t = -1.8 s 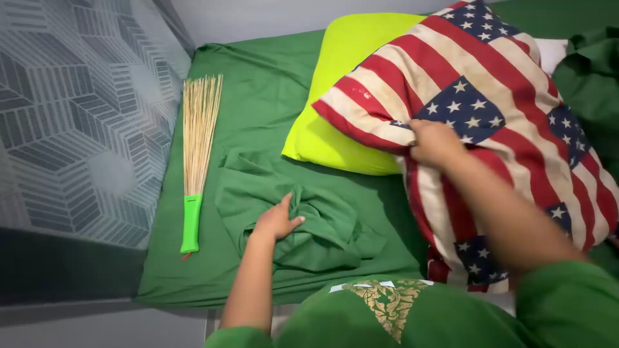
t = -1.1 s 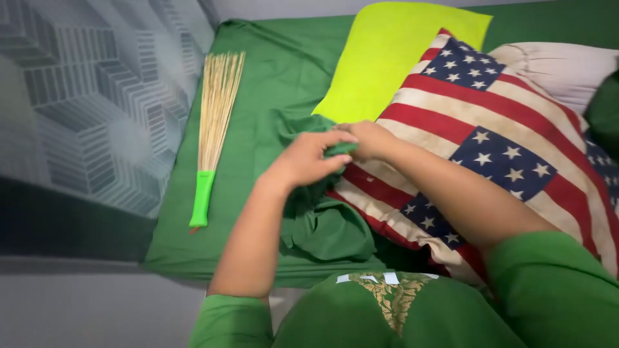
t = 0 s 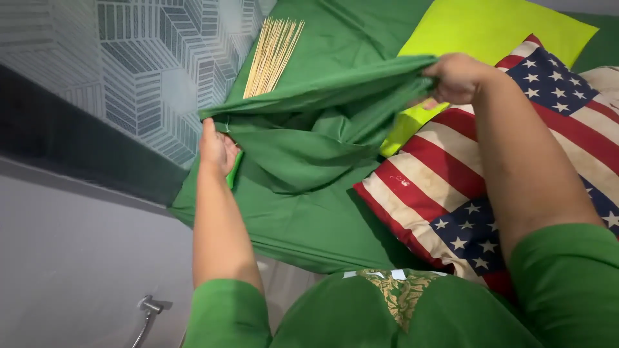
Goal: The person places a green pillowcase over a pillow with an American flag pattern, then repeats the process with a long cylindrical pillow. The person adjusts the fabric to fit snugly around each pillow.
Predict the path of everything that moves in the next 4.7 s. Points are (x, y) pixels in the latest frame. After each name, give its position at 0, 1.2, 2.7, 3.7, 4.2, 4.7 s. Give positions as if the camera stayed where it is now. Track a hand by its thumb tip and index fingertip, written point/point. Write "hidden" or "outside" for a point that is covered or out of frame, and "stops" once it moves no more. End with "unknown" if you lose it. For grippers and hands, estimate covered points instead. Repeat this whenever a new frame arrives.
American flag pillow: (474, 184) (504, 200) (515, 205) (516, 203) (517, 191) (490, 212)
green pillowcase: (314, 121) (392, 104) (393, 102) (407, 94) (401, 110) (385, 115)
left hand: (211, 118)/(226, 123) (329, 171)/(324, 151) (329, 186)/(329, 185) (360, 160)/(357, 152) (360, 202)/(357, 187) (410, 158)/(411, 127)
right hand: (422, 72)/(408, 78) (510, 119)/(529, 116) (356, 180)/(363, 174) (363, 154)/(364, 144) (395, 196)/(401, 184) (444, 138)/(475, 122)

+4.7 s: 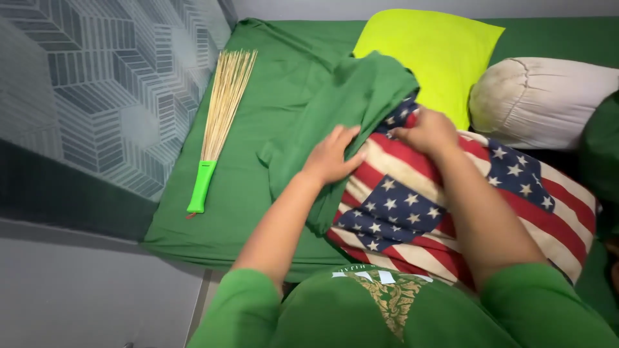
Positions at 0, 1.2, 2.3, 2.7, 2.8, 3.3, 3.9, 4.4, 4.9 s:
American flag pillow: (440, 193) (449, 206) (455, 194) (450, 169) (453, 167) (468, 171) (454, 167) (465, 164) (463, 167)
green pillowcase: (334, 121) (344, 132) (396, 106) (399, 106) (398, 110) (400, 105) (397, 100) (390, 115) (387, 114)
left hand: (362, 156)/(359, 129) (382, 191)/(384, 178) (345, 173)/(342, 178) (333, 194)/(333, 181) (329, 185)/(321, 168) (338, 164)/(340, 149) (366, 227)/(360, 224) (328, 182)/(328, 180) (360, 217)/(353, 225)
right hand: (388, 134)/(413, 118) (415, 134)/(410, 124) (399, 137)/(387, 111) (350, 151)/(360, 149) (375, 172)/(377, 173) (380, 185)/(372, 140) (373, 150)/(348, 149) (389, 206)/(363, 175) (382, 175)/(364, 158)

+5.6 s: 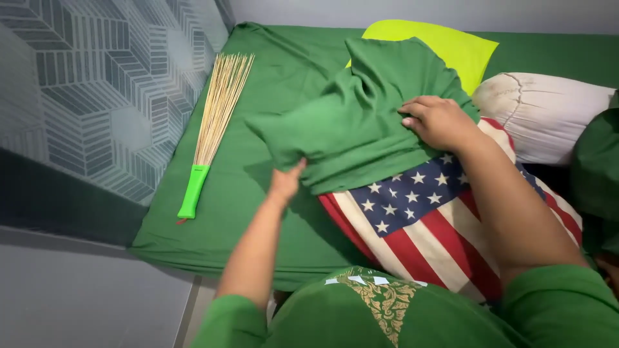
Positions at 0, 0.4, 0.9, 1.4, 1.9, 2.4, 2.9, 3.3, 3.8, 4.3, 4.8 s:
American flag pillow: (440, 193) (442, 194) (432, 192) (436, 189) (433, 193) (442, 197) (437, 199) (427, 201) (429, 195) (428, 202) (433, 198)
green pillowcase: (368, 121) (372, 123) (378, 120) (379, 131) (371, 130) (369, 150) (362, 149) (348, 147) (350, 151) (364, 157) (360, 150)
left hand: (307, 160)/(293, 147) (316, 189)/(319, 188) (323, 132)/(328, 123) (326, 142)/(322, 124) (316, 152)/(313, 126) (375, 91)/(370, 94) (371, 86)/(375, 89) (409, 117)/(415, 120) (394, 149)/(402, 147) (348, 95)/(351, 100) (342, 59)/(361, 72)
right hand: (405, 121)/(401, 111) (429, 122)/(440, 128) (444, 98)/(449, 93) (465, 128)/(463, 127) (417, 100)/(433, 94) (416, 134)/(430, 94) (406, 136)/(408, 116) (401, 141)/(399, 134) (397, 116)/(391, 116) (421, 113)/(412, 105) (417, 105)/(421, 113)

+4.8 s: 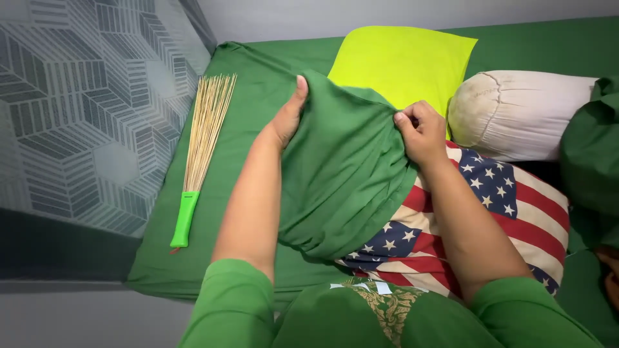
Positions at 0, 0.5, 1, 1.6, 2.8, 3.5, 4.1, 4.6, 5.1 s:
American flag pillow: (421, 208) (420, 207) (424, 210) (374, 176) (353, 187) (360, 198) (352, 204) (365, 198) (360, 201)
green pillowcase: (343, 164) (356, 159) (341, 153) (384, 51) (362, 88) (366, 111) (350, 106) (356, 106) (370, 113)
left hand: (310, 79)/(336, 86) (311, 116)/(302, 116) (316, 249)/(316, 247) (325, 89)/(311, 69) (305, 148)/(313, 138) (293, 152)/(298, 145) (333, 177)/(358, 130) (343, 173)/(356, 158) (358, 162)/(364, 141)
right hand: (397, 113)/(402, 120) (436, 121)/(442, 125) (446, 169)/(450, 136) (463, 155)/(470, 153) (370, 149)/(379, 142) (382, 201)/(395, 184) (362, 178)/(365, 155) (423, 155)/(420, 153) (417, 194)/(410, 186)

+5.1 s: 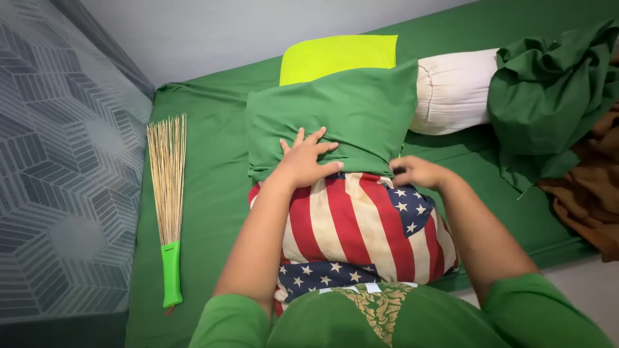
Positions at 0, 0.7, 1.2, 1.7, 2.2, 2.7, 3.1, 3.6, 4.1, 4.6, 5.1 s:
American flag pillow: (348, 203) (347, 207) (346, 202) (346, 208) (341, 205) (344, 198) (341, 203) (339, 203) (334, 190) (339, 202) (342, 207)
green pillowcase: (334, 121) (328, 130) (335, 131) (334, 144) (327, 138) (325, 133) (322, 134) (320, 134) (323, 112) (315, 125) (314, 126)
left hand: (339, 167)/(337, 147) (357, 189)/(359, 172) (368, 134)/(369, 114) (360, 129)/(353, 127) (349, 123)/(350, 125) (347, 93)/(353, 81) (333, 97)/(332, 98) (340, 89)/(335, 74) (287, 181)/(284, 174) (248, 211)/(252, 203) (290, 232)/(279, 212)
right hand: (394, 182)/(386, 177) (385, 150)/(385, 149) (389, 174)/(383, 174) (389, 189)/(387, 191) (385, 175)/(392, 178) (372, 127)/(372, 109) (377, 115)/(375, 102) (380, 132)/(381, 132) (338, 175)/(335, 151) (353, 196)/(357, 189) (326, 206)/(315, 182)

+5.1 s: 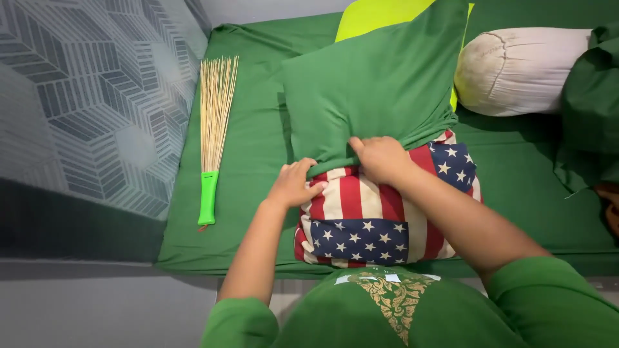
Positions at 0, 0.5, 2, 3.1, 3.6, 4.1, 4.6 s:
American flag pillow: (377, 174) (381, 175) (410, 111) (419, 91) (408, 105) (403, 112) (404, 121)
green pillowcase: (368, 87) (373, 98) (377, 45) (379, 42) (375, 44) (372, 49) (382, 49)
left hand: (322, 187)/(315, 167) (306, 191)/(304, 182) (337, 120)/(340, 115) (339, 135)/(345, 128) (334, 122)/(333, 113) (314, 139)/(308, 133) (384, 95)/(384, 88)
right hand: (362, 170)/(356, 145) (422, 162)/(431, 150) (363, 128)/(356, 107) (387, 89)/(396, 83) (345, 139)/(351, 98) (360, 116)/(356, 110) (387, 123)/(387, 109)

